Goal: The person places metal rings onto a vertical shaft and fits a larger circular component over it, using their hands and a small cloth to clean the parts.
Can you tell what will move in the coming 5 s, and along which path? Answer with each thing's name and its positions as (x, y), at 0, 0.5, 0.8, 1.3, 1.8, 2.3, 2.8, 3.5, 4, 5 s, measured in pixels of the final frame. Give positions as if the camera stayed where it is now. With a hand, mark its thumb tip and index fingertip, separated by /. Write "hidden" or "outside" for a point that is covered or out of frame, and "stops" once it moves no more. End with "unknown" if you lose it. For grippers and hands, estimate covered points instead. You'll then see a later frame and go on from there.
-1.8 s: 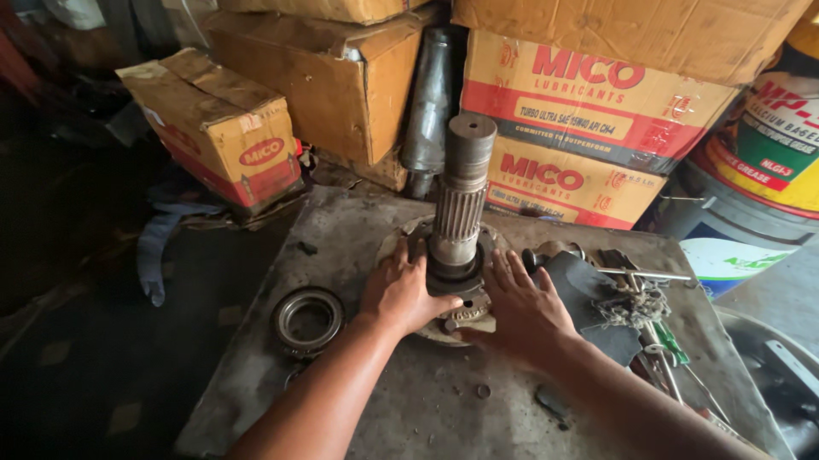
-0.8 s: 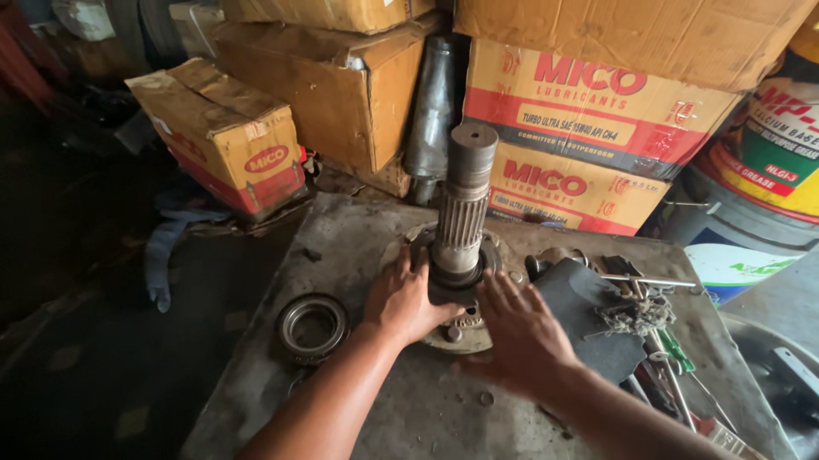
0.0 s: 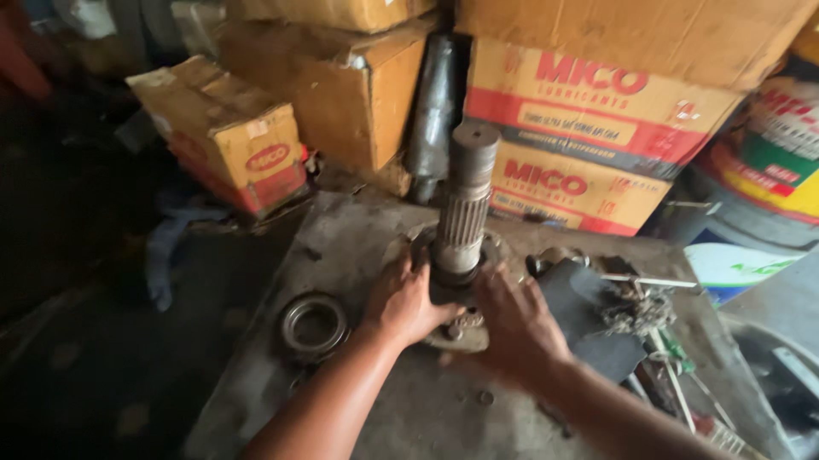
right hand: (451, 356)/(478, 269) (464, 342)/(490, 262) (455, 343)/(488, 266) (462, 344)/(487, 260) (459, 356)/(488, 272) (452, 352)/(491, 267) (460, 345)/(496, 265) (457, 343)/(494, 265) (456, 352)/(492, 273) (457, 361)/(488, 277)

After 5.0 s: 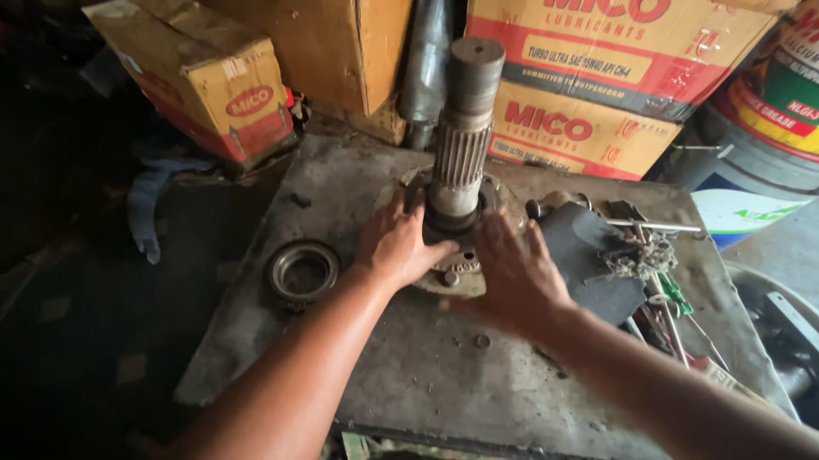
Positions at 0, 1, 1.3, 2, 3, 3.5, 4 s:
right hand: (450, 306)/(481, 222) (470, 261)/(483, 209) (552, 217)/(542, 185) (494, 258)/(481, 230) (507, 257)/(493, 235) (520, 241)/(507, 220) (437, 315)/(461, 235)

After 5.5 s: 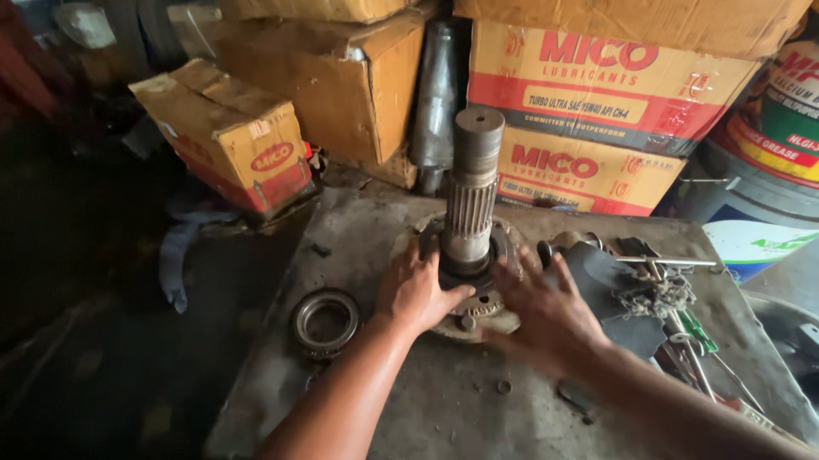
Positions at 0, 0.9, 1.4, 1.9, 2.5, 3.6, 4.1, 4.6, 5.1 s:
small piece of sandpaper: hidden hidden hidden (512, 267) (520, 274) (519, 252) (516, 264) (520, 261) (512, 247)
right hand: (481, 335)/(493, 265) (479, 353)/(505, 271) (463, 322)/(507, 249) (508, 279)/(509, 257) (516, 270)/(520, 279) (518, 251)/(532, 257) (512, 267)/(525, 269) (517, 265)/(535, 271) (508, 245)/(526, 253)

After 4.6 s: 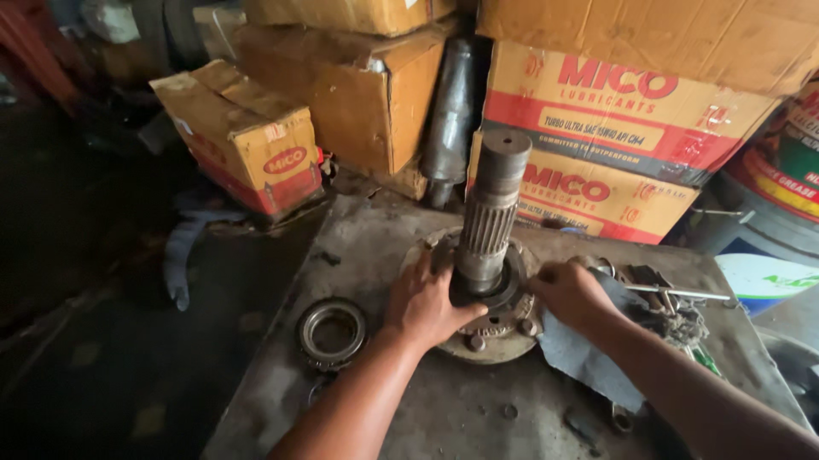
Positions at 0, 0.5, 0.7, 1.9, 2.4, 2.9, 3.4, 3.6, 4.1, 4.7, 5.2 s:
small piece of sandpaper: (529, 281) (522, 266) (523, 291) (525, 279) (531, 277) (525, 274) (525, 263) (521, 261) (522, 253) (516, 252) (512, 252)
right hand: (525, 284)/(542, 292) (518, 263)/(535, 273) (519, 292)/(536, 291) (523, 276)/(528, 285) (523, 272)/(537, 291) (523, 272)/(538, 274) (519, 260)/(536, 264) (518, 260)/(533, 265) (523, 257)/(528, 253) (516, 257)/(518, 246) (507, 252)/(518, 246)

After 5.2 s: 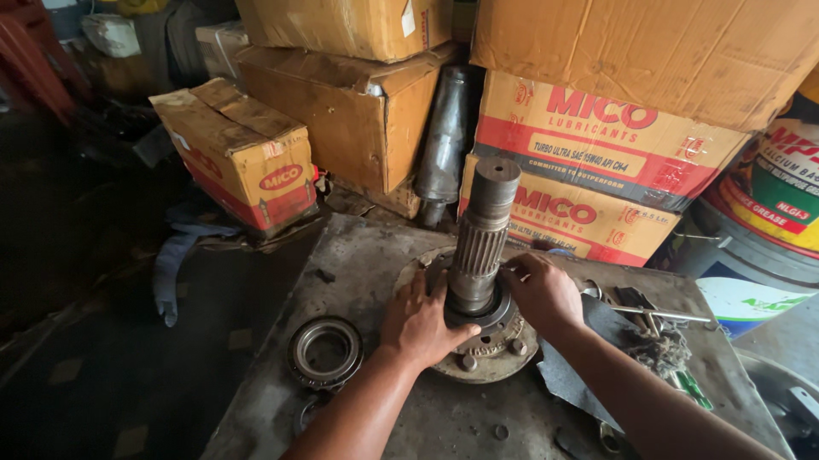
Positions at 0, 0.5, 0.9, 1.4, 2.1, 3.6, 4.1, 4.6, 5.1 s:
small piece of sandpaper: (507, 272) (508, 274) (507, 281) (509, 285) (510, 277) (508, 281) (512, 291) (512, 292) (517, 281)
right hand: (502, 273)/(512, 267) (504, 274)/(511, 269) (507, 284)/(508, 276) (510, 289)/(509, 280) (509, 277)/(511, 272) (506, 280)/(517, 280) (509, 293)/(519, 293) (512, 295)/(520, 292) (512, 278)/(521, 279)

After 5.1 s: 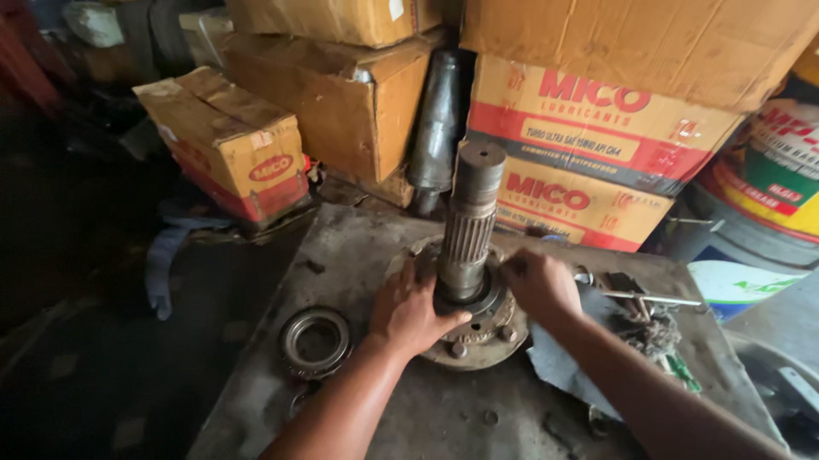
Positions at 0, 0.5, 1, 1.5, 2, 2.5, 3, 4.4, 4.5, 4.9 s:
right hand: (500, 266)/(510, 267) (489, 259)/(499, 258) (492, 262)/(500, 258) (500, 267)/(506, 257) (502, 274)/(508, 267) (489, 281)/(491, 269) (503, 261)/(502, 248) (493, 259)/(505, 259) (497, 261)/(506, 268) (494, 257)/(502, 267)

